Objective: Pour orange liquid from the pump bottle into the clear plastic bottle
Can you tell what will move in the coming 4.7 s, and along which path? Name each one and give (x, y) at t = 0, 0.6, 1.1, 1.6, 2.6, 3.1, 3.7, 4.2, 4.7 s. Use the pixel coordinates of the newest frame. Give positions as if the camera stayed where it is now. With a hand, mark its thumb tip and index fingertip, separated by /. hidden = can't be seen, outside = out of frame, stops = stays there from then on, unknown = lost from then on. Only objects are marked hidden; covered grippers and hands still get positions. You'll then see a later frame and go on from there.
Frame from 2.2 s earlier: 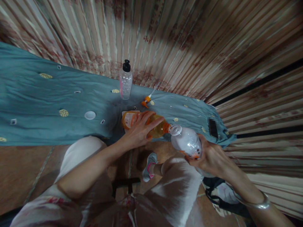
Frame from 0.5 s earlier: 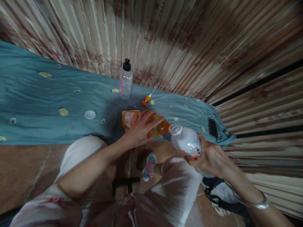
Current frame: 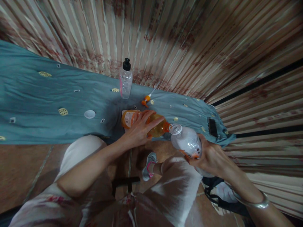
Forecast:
orange pump bottle: (146, 124) (146, 123) (146, 122) (147, 122) (145, 121) (146, 113) (131, 144) (138, 126) (142, 117)
large clear plastic bottle with orange handle: (189, 144) (189, 144) (191, 142) (193, 141) (187, 136) (179, 136) (178, 155) (172, 153) (171, 138)
left hand: (151, 134)/(163, 119) (150, 134)/(163, 118) (152, 131)/(163, 116) (153, 133)/(163, 114) (153, 133)/(159, 110) (151, 122)/(151, 96) (139, 154)/(118, 121) (146, 133)/(136, 105) (145, 129)/(140, 97)
right hand: (189, 154)/(191, 138) (187, 153)/(191, 139) (189, 152)/(193, 136) (191, 150)/(195, 134) (183, 146)/(189, 129) (171, 144)/(181, 132) (169, 163)/(178, 151) (163, 163)/(173, 148) (163, 148)/(174, 132)

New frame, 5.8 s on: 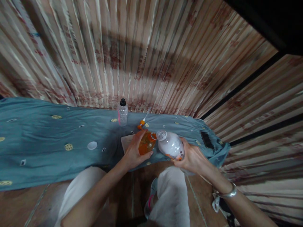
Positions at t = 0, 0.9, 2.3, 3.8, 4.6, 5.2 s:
large clear plastic bottle with orange handle: (173, 147) (178, 146) (177, 145) (179, 146) (180, 146) (182, 148)
left hand: (151, 152)/(147, 131) (153, 152)/(152, 133) (156, 152)/(152, 132) (153, 156)/(147, 128) stops
right hand: (173, 157)/(176, 139) (181, 155)/(181, 138) (179, 155)/(180, 138) (183, 156)/(182, 139) (183, 156)/(183, 139) (185, 158)/(185, 141)

